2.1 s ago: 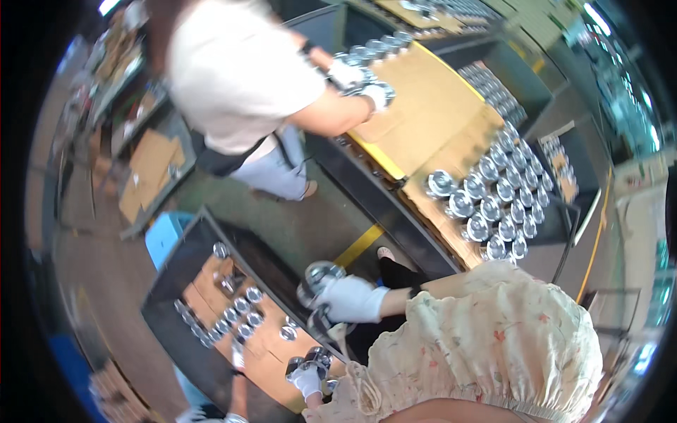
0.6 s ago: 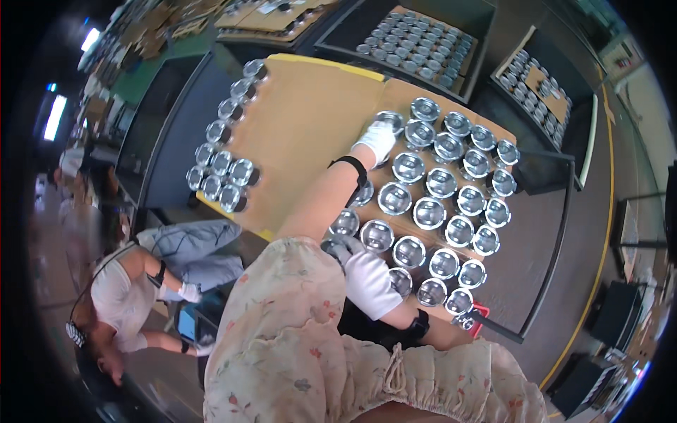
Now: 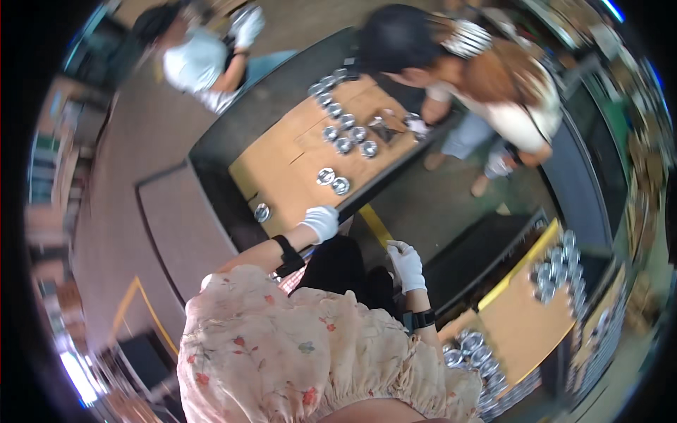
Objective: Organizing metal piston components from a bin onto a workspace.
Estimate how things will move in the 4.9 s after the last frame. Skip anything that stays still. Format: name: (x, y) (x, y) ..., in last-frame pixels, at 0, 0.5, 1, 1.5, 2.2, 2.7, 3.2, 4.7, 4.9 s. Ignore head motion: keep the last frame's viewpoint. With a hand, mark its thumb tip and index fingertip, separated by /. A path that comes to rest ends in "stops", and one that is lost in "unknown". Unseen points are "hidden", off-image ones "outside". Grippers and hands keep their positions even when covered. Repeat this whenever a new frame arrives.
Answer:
silver piston: (262, 213) (262, 213) (275, 222) (294, 228) (376, 205) (529, 360) (511, 382) (507, 389) (507, 389)
pair of silver pistons: (333, 181) (333, 181) (350, 191) (332, 178) (465, 362) (441, 408) (397, 413) (487, 316) (487, 317)
left hand: (335, 220)/(330, 220) (278, 244)/(275, 242) (286, 233)/(281, 228) (303, 236)/(299, 237) (405, 198)/(400, 189) (523, 362)/(528, 351) (503, 379)/(506, 378) (401, 232)/(401, 227) (393, 230)/(393, 224)
right hand: (390, 246)/(391, 243) (339, 194)/(339, 193) (348, 198)/(348, 192) (326, 178)/(327, 177) (459, 372)/(467, 365) (433, 418)/(446, 416) (388, 419)/(403, 420) (491, 318)/(490, 318) (489, 320)/(490, 319)

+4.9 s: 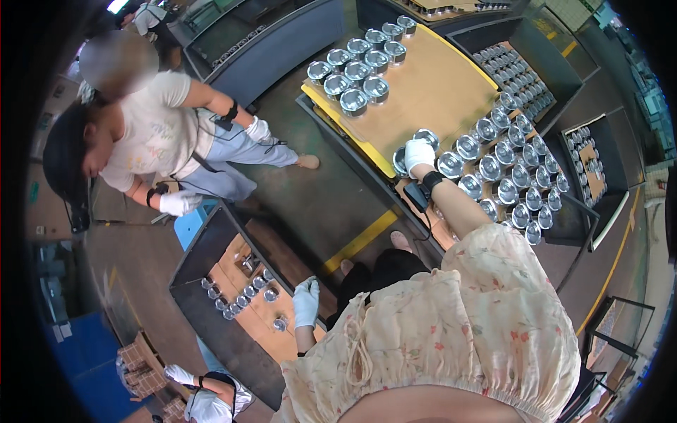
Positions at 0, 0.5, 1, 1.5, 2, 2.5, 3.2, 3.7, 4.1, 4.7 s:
pair of silver pistons: (415, 151) (420, 152) (439, 154) stops
left hand: (314, 282)/(312, 278) (319, 276)/(317, 273) (433, 201)/(442, 198) (449, 207)/(460, 205) (451, 198)/(451, 193) (458, 198)/(457, 197) (480, 164)/(484, 155) (497, 181)/(505, 175) (498, 183)/(499, 179) (520, 175)/(516, 172)
right hand: (414, 153)/(414, 151) (414, 155)/(415, 148) (468, 224)/(469, 217) (474, 225)/(474, 223) (465, 216)/(471, 222) (468, 230)/(468, 227) (487, 283)/(493, 278) (483, 276)/(488, 270) (484, 289)/(488, 285) (483, 294)/(487, 291)

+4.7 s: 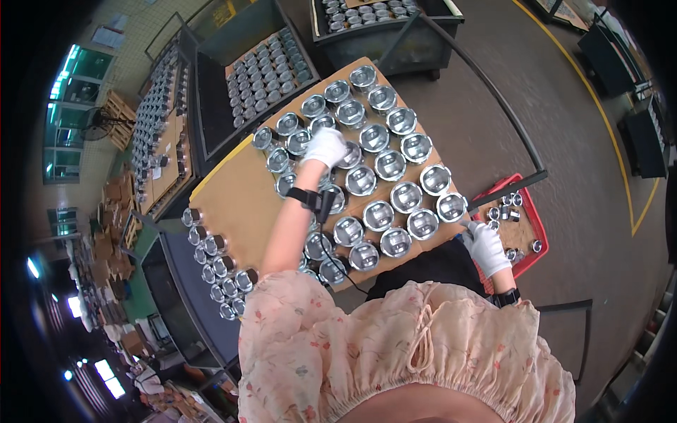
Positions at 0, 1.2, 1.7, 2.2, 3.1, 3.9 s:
left hand: (343, 144)/(340, 145) (301, 135)/(304, 128) (283, 129)/(284, 127) (273, 147)/(269, 143) (296, 215)/(300, 200) (306, 191)/(301, 187)
right hand: (466, 234)/(465, 225) (482, 242)/(482, 234) (484, 252)/(487, 242) (481, 252)/(482, 243) (467, 237)/(466, 229) (461, 246)/(460, 238)

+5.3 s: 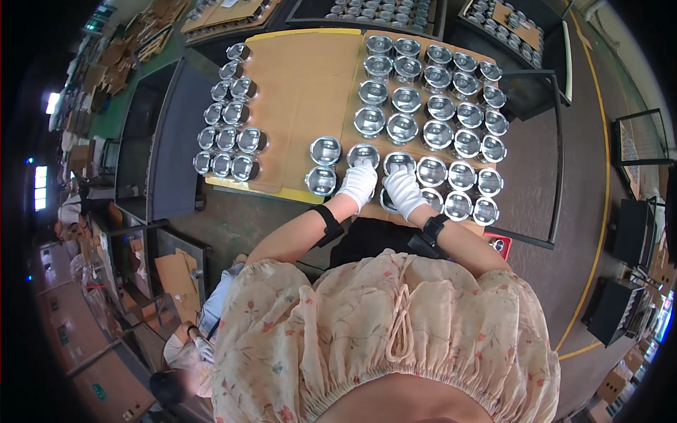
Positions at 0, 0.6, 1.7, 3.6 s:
left hand: (366, 169)/(364, 165) (351, 177)/(356, 170) (332, 170)/(330, 167) (409, 327)/(412, 326)
right hand: (392, 183)/(392, 177) (395, 189)/(393, 182) (439, 199)/(440, 192) (345, 276)/(341, 279)

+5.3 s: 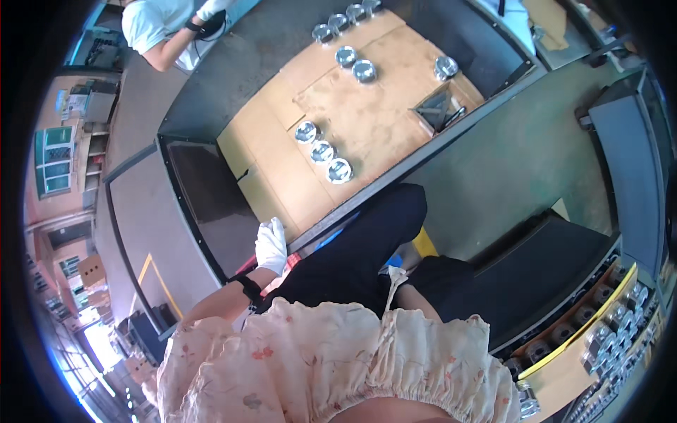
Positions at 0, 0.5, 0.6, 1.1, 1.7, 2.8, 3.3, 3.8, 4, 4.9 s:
silver piston: (323, 34) (323, 34) (323, 34) (323, 34) (323, 34) (332, 80) (352, 92) (388, 158) (416, 217) (427, 271)
left hand: (282, 222)/(281, 223) (298, 202)/(302, 207) (294, 206)/(296, 203) (214, 238)/(235, 235) (298, 69)/(298, 58) (338, 92)/(329, 89) (333, 92)/(334, 93) (341, 136)/(373, 131) (383, 184)/(405, 184) (404, 248)/(428, 255)
right hand: (376, 266)/(374, 264) (430, 225)/(426, 225) (438, 228)/(435, 224) (443, 206)/(457, 170) (429, 131)/(426, 120) (436, 142)/(426, 129) (433, 131)/(431, 126) (411, 211)/(423, 182) (434, 297)/(423, 242) (389, 291)/(490, 300)

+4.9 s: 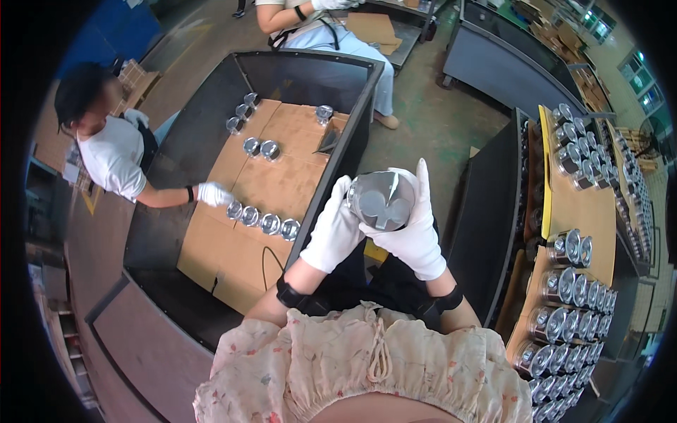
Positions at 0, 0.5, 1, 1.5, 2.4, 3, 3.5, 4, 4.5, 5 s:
silver piston: (381, 200) (374, 201) (368, 202) (360, 206) (376, 202) (326, 270) (200, 253) (276, 260) (287, 252) (287, 252)
left hand: (353, 193)/(373, 191) (351, 185)/(356, 162) (360, 185)/(360, 184) (344, 184)/(349, 185) (356, 209)/(342, 180) (331, 291)/(306, 226) (197, 255)/(194, 249) (281, 260)/(279, 262) (268, 247)/(265, 249) (301, 229)/(298, 224)
right hand: (366, 226)/(422, 161) (400, 205)/(373, 191) (371, 223)/(380, 190) (392, 202)/(356, 203) (370, 232)/(391, 189) (361, 215)/(330, 208) (298, 214)/(294, 195) (322, 182)/(316, 175) (310, 194)/(301, 188) (317, 192)/(307, 186)

